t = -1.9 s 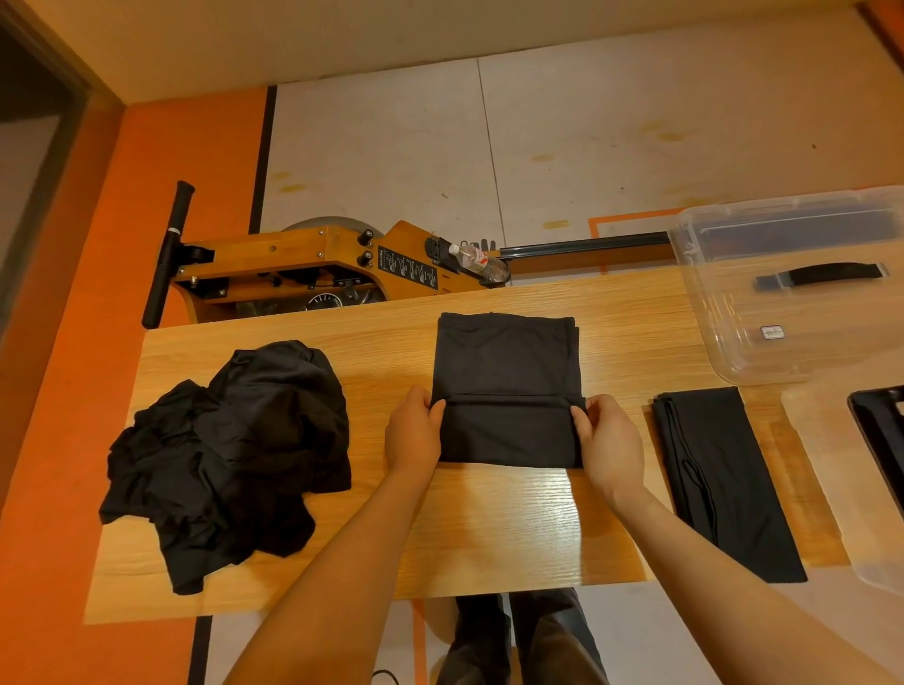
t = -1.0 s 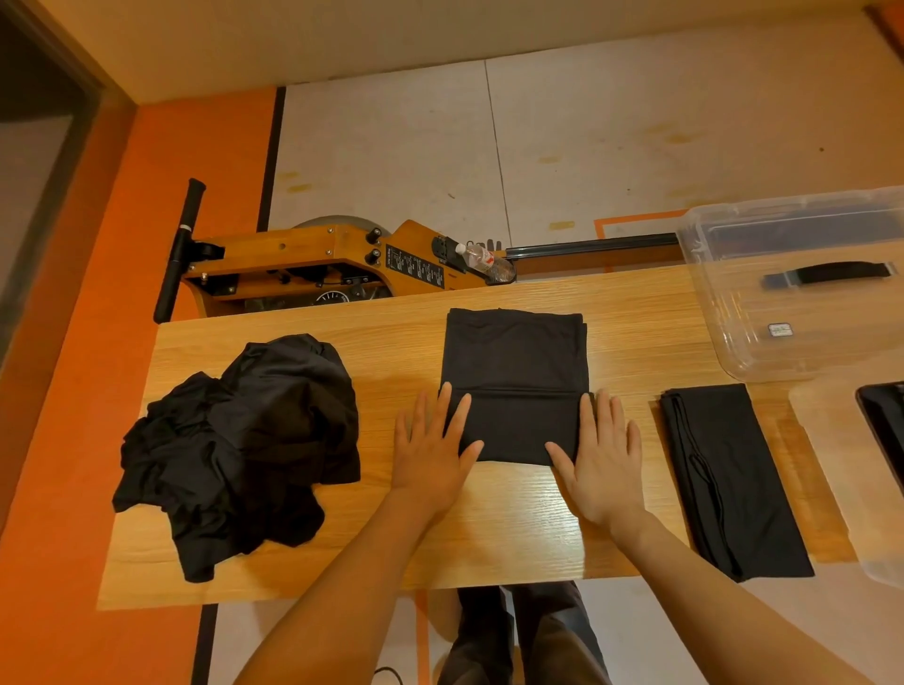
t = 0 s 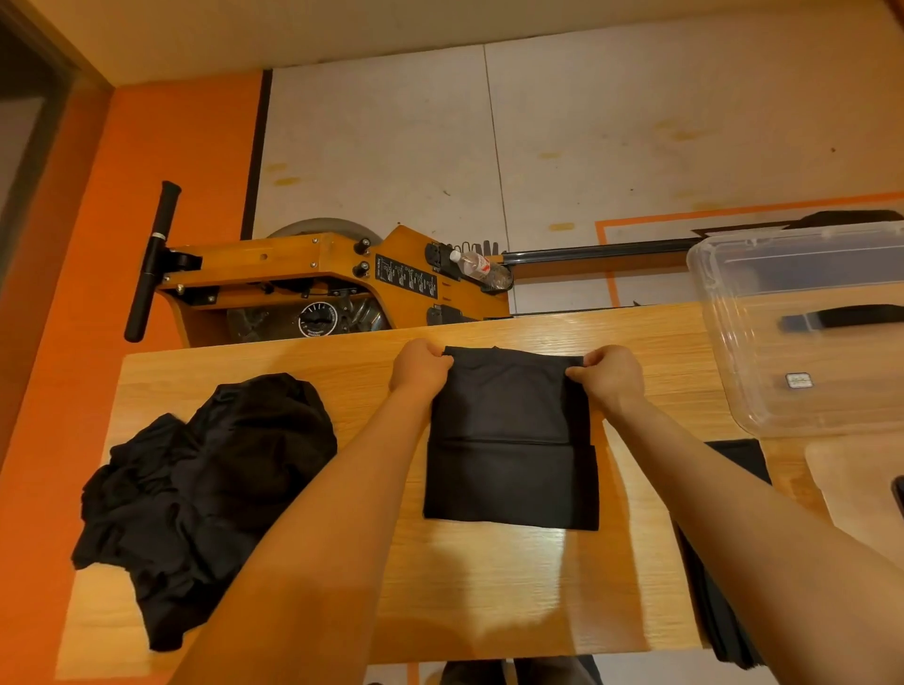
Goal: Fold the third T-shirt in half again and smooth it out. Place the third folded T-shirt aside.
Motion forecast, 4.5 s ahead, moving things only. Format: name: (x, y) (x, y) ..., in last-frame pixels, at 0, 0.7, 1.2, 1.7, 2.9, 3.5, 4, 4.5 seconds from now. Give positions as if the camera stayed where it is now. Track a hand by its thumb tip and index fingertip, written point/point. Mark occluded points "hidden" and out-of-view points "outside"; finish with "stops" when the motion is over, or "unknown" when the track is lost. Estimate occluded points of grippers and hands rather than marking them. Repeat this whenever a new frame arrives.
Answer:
folded black T-shirt: (511, 438) (512, 444) (511, 475) (508, 485) (512, 487) (512, 484) (517, 490) (580, 485)
left hand: (447, 355)/(444, 361) (434, 391)/(433, 381) (435, 478)/(438, 471) (410, 504)/(424, 510) (455, 488)/(426, 441) (450, 477)/(438, 471) (445, 485)/(454, 470) (507, 468)/(523, 430)
right hand: (568, 370)/(580, 372) (582, 392)/(589, 368) (594, 495)/(586, 458) (567, 540)/(579, 518) (580, 485)/(612, 469) (580, 484)/(588, 488) (591, 508)/(585, 483) (661, 534)/(664, 501)

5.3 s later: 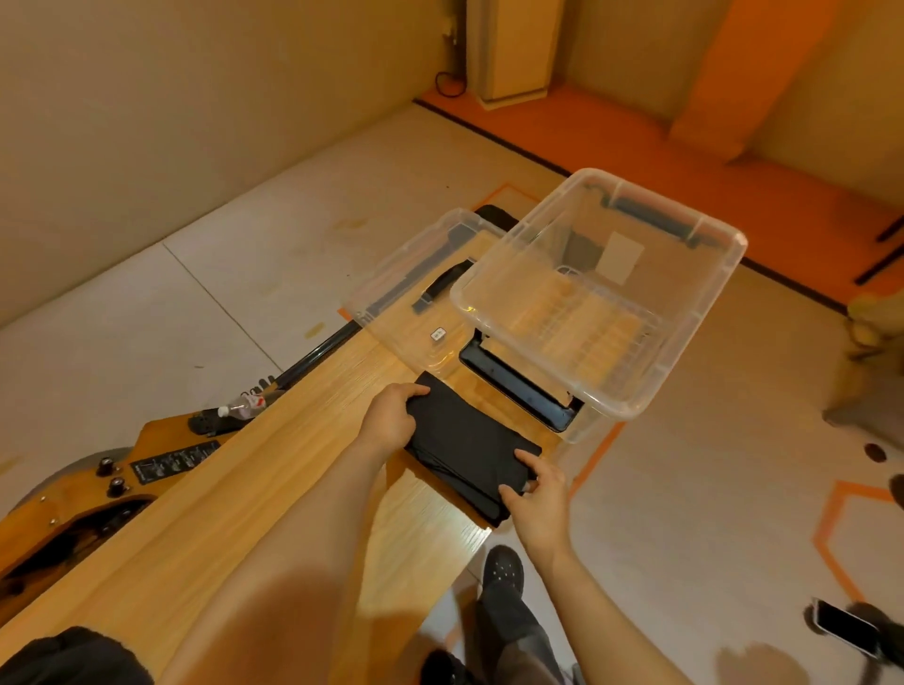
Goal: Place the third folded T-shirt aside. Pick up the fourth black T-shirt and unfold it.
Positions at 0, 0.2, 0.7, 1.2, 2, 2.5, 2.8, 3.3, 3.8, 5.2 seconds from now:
folded black T-shirt: (470, 442) (475, 443) (470, 443) (467, 449) (446, 445) (446, 445) (446, 445) hidden hidden hidden
crumpled pile of black clothes: (78, 661) (78, 661) (78, 661) (78, 661) (78, 661) (78, 661) (78, 661) outside outside outside
left hand: (395, 417)/(425, 386) (407, 412)/(438, 385) (448, 403)/(447, 377) (457, 442)/(460, 403) (213, 509)/(196, 479) outside outside outside outside outside
right hand: (501, 486)/(515, 446) (501, 489)/(518, 456) (493, 462)/(505, 445) (462, 472)/(504, 443) (284, 508)/(287, 472) outside/(59, 653) outside outside (85, 637)/(93, 640) outside

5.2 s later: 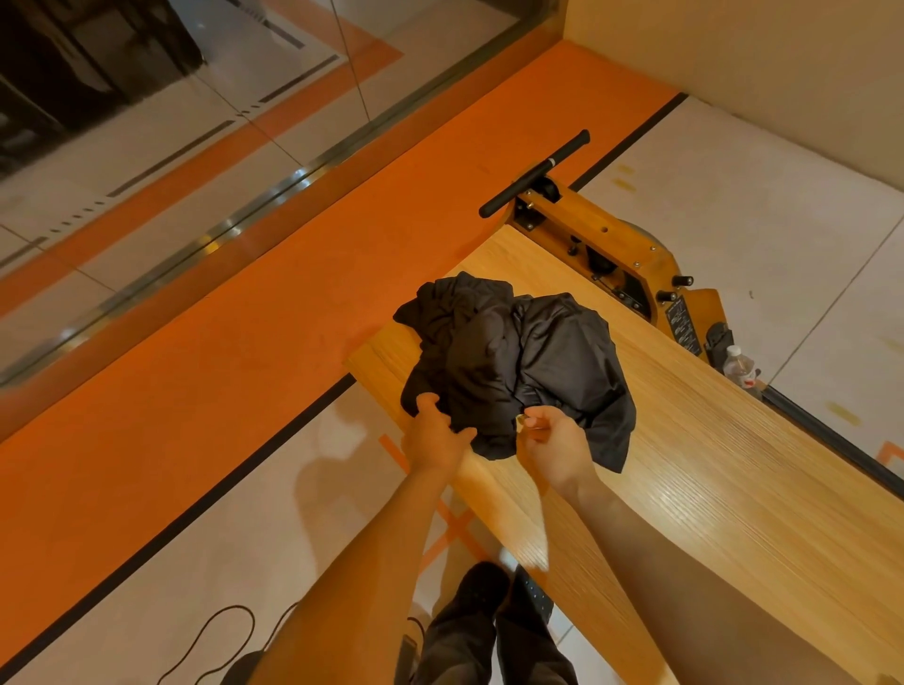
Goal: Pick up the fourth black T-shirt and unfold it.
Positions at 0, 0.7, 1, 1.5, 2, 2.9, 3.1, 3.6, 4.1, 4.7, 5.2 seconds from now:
black sleeveless T-shirt: (476, 374) (475, 373) (473, 373) (466, 370) (483, 364) (502, 381) (502, 381) (498, 351) (493, 340) (491, 338) (487, 335)
left hand: (474, 429)/(438, 399) (463, 425)/(446, 416) (463, 414)/(458, 398) (434, 387)/(439, 370) (444, 291)/(444, 290) (509, 312)/(498, 307) (511, 316)/(488, 305) (443, 306)/(443, 300) (417, 308)/(417, 302) (407, 309)/(426, 300) (402, 310)/(417, 294)
right hand: (527, 428)/(523, 417) (507, 440)/(512, 406) (487, 437)/(499, 402) (491, 399)/(484, 399) (521, 314)/(517, 315) (528, 310)/(516, 308) (518, 311)/(502, 306) (554, 290)/(567, 280) (606, 248)/(598, 258) (601, 245)/(596, 254) (594, 240)/(587, 251)

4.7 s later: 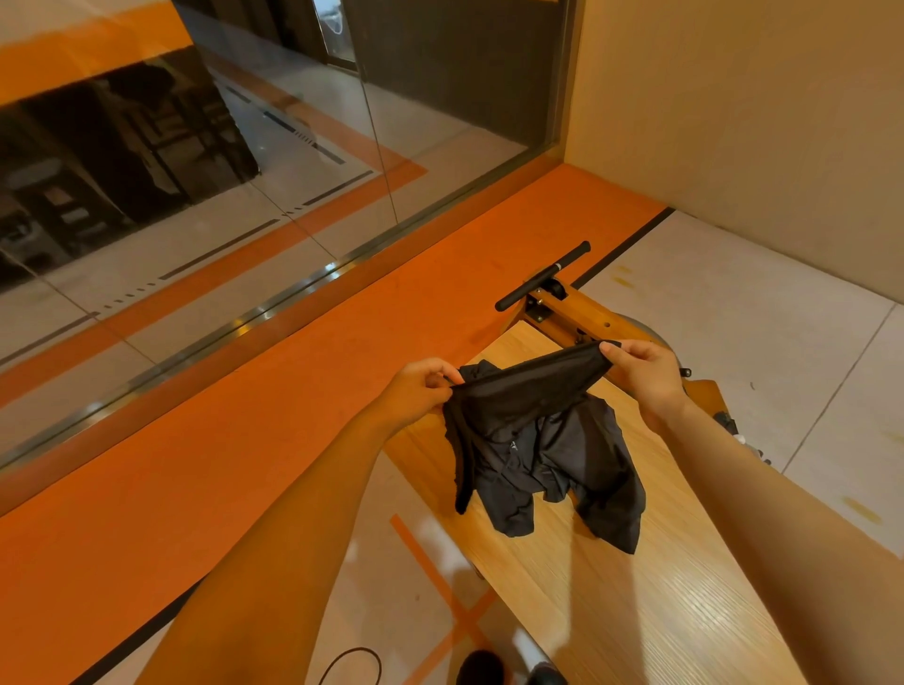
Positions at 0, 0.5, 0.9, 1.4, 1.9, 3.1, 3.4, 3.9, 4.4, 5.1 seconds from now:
black sleeveless T-shirt: (514, 421) (511, 418) (504, 413) (505, 418) (487, 445) (498, 431) stops
left hand: (443, 393)/(460, 387) (439, 395)/(452, 381) (454, 390)/(448, 403) (447, 393)/(445, 395) (471, 394)/(468, 390) (473, 435)/(468, 444) (452, 428)/(448, 425) (429, 432)/(420, 425) (427, 453)/(443, 424) (421, 417)/(423, 413)
right hand: (603, 347)/(599, 354) (597, 343)/(592, 351) (570, 320)/(564, 331) (580, 333)/(577, 348) (487, 386)/(484, 367) (511, 334)/(510, 343) (544, 351)/(541, 357) (558, 376)/(557, 381) (565, 387)/(565, 389) (572, 392)/(571, 396)

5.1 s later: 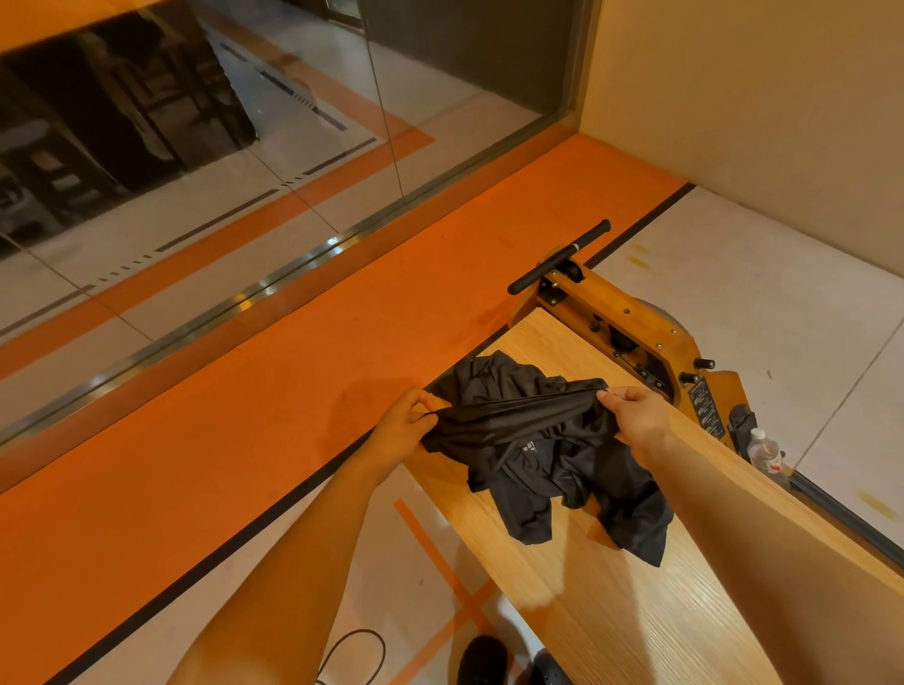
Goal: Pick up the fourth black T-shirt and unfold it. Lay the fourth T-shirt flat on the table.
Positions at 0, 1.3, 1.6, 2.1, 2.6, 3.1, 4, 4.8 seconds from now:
black sleeveless T-shirt: (518, 438) (514, 421) (515, 416) (546, 366) (629, 318) outside outside outside
left hand: (433, 417)/(435, 414) (405, 373)/(405, 369) (400, 344)/(404, 350) (395, 253)/(400, 258) (473, 75)/(479, 91) outside outside (765, 397)/(760, 389)
right hand: (599, 393)/(598, 398) (615, 384)/(619, 376) (666, 378)/(668, 371) (801, 341)/(806, 332) outside unknown

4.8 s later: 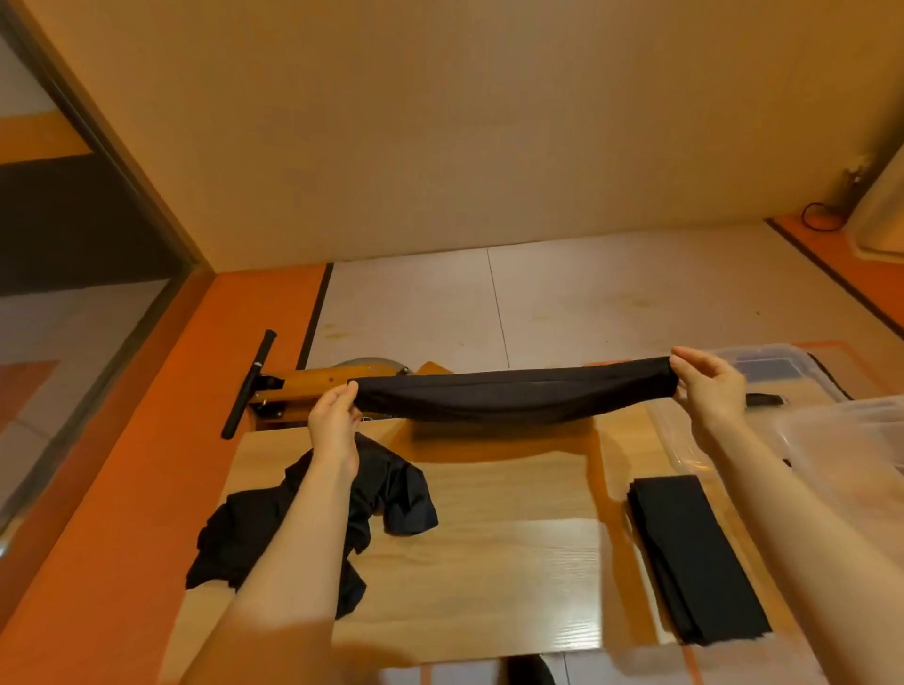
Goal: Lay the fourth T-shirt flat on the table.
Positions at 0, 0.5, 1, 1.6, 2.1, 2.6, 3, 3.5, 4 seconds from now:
black sleeveless T-shirt: (508, 395) (517, 480) (516, 530) (520, 496) (514, 471) stops
crumpled pile of black clothes: (275, 523) (275, 523) (275, 523) (275, 523) (275, 523) (275, 523) (275, 523) (292, 526) (298, 524)
left hand: (356, 387)/(355, 384) (358, 503)/(356, 497) (338, 568)/(343, 568) (386, 444)/(388, 445) (399, 399)/(400, 400) (396, 425)/(396, 423) (401, 484)/(386, 461) (385, 528)/(383, 496) (336, 518)/(332, 480)
right hand: (674, 361)/(674, 349) (698, 517)/(698, 499) (706, 603)/(695, 580) (657, 465)/(661, 456) (639, 411)/(640, 406) (602, 420)/(607, 412) (541, 499)/(545, 486) (525, 531)/(532, 511) (378, 551)/(379, 514)

